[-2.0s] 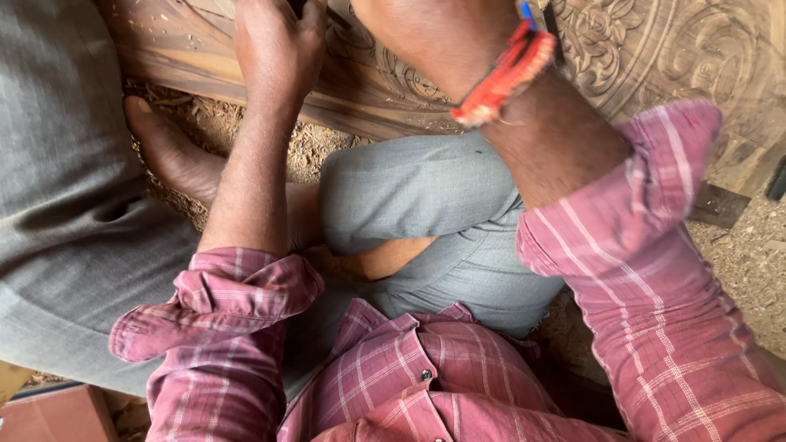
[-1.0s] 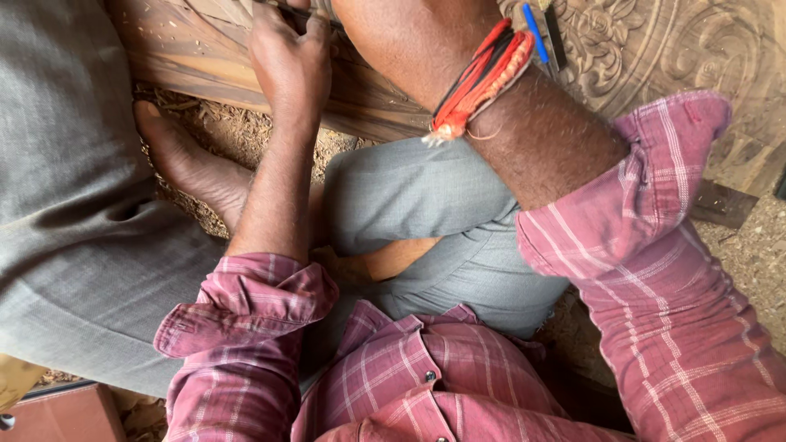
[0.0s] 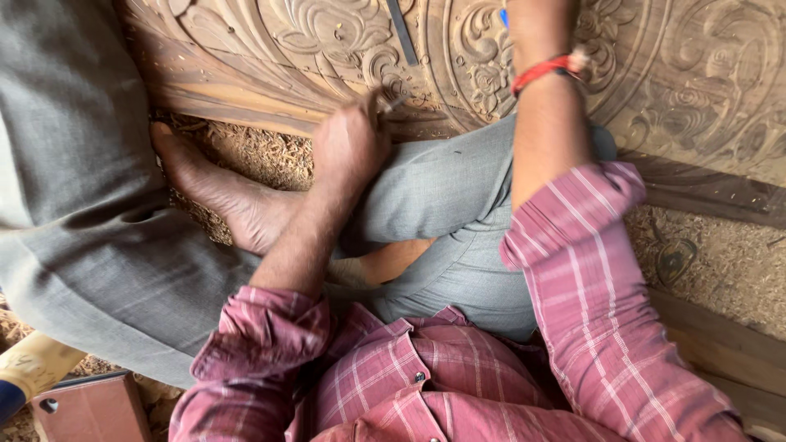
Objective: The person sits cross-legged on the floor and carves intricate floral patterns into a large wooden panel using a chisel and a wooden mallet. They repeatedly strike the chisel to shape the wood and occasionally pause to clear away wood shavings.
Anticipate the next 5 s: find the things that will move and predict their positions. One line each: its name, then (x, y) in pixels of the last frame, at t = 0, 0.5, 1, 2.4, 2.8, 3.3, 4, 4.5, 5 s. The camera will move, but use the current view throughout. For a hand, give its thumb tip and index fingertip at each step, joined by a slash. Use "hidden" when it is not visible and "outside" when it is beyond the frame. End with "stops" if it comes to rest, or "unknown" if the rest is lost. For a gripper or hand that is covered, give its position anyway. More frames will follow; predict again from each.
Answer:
thin carving chisel: (386, 106) (230, 75) (230, 72) (233, 64) (224, 61) (221, 57) (224, 60) (225, 60) (211, 68)
flat steel chisel: (402, 27) (402, 27) (358, 5) (342, 50) (346, 54) (340, 38) (307, 43) (325, 32) outside
left hand: (371, 110)/(372, 91) (245, 72)/(255, 98) (247, 72)/(237, 79) (247, 63)/(237, 70) (246, 66)/(243, 71) (246, 80)/(240, 62) (244, 74)/(238, 60) (242, 70)/(235, 58) (240, 70)/(223, 51)
right hand: outside outside (358, 17)/(356, 8) (329, 58)/(324, 55) (337, 49)/(330, 52) (327, 44)/(324, 42) (301, 28)/(297, 35) (305, 34)/(303, 34) outside

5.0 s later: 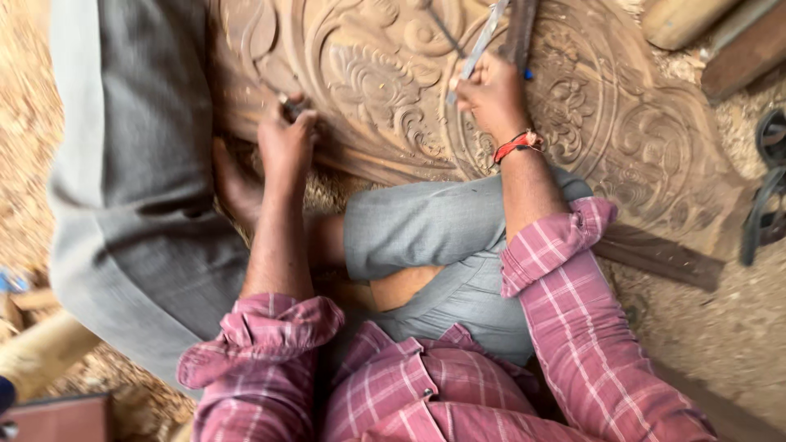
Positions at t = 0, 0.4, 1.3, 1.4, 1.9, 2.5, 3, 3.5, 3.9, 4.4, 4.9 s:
dark wooden mallet stick: (519, 37) (519, 37) (528, 65) (534, 63) (522, 59) (538, 78) (532, 58) (534, 58) (512, 63) (515, 60) (501, 96)
thin carving chisel: (286, 104) (322, 130) (361, 89) (365, 84) (389, 58) (345, 67) (432, 38) (428, 55) (440, 65) (442, 50) (409, 141)
flat steel chisel: (476, 52) (465, 119) (445, 117) stops
left hand: (311, 112)/(299, 94) (327, 128)/(305, 110) (447, 125)/(441, 131) (448, 121)/(437, 131) (390, 72)/(390, 68) (355, 81)/(350, 68) (417, 44)/(421, 43) (414, 55)/(420, 57) (417, 56)/(411, 60) (429, 57)/(422, 57) (391, 147)/(388, 143)
right hand: (452, 91)/(454, 86) (458, 129)/(462, 136) (501, 90)/(506, 92) (513, 79)/(509, 79) (504, 58)/(495, 71) (504, 93)/(516, 82) (495, 72)/(506, 70) (505, 60)/(515, 60) (474, 92)/(498, 87) (479, 96)/(514, 82) (482, 121)/(529, 93)

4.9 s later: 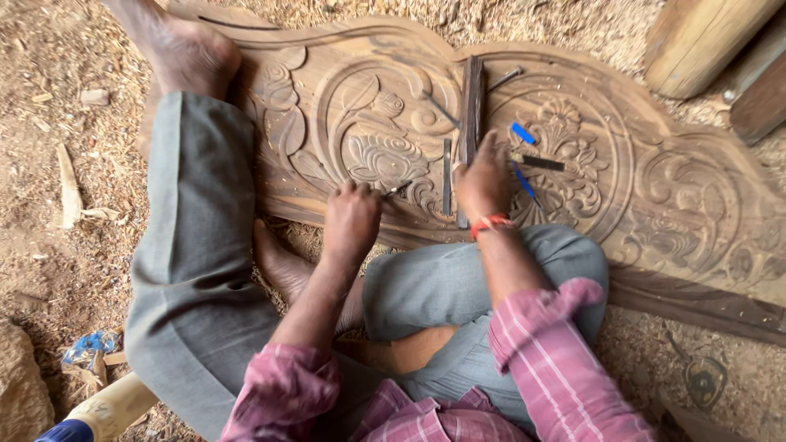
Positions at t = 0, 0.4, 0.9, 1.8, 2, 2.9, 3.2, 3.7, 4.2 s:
dark wooden mallet stick: (470, 133) (445, 167) stops
thin carving chisel: (392, 192) (353, 210) stops
left hand: (379, 200)/(377, 197) (329, 404)/(308, 409) outside outside outside outside outside outside outside
right hand: (463, 157)/(497, 123) (542, 265)/(532, 239) outside outside outside outside outside outside outside

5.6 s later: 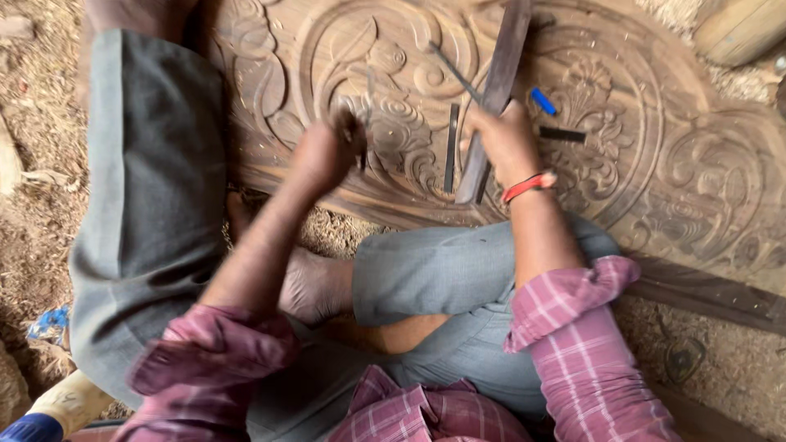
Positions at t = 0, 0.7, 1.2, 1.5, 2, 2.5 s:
dark wooden mallet stick: (496, 92) (513, 94) (518, 109) (468, 121) (494, 119) (471, 116)
thin carving chisel: (365, 129) (423, 105) (431, 125) (433, 123) (432, 109) (431, 101)
left hand: (370, 132)/(352, 134) (414, 109)/(420, 103) (409, 116)/(420, 114) (413, 119)/(421, 117) (415, 109)/(404, 108) (406, 102)/(403, 101)
right hand: (471, 117)/(476, 115) (495, 100)/(495, 99) (492, 127)/(497, 123) (445, 155)/(461, 140) (461, 138)/(476, 131) (454, 145)/(473, 127)

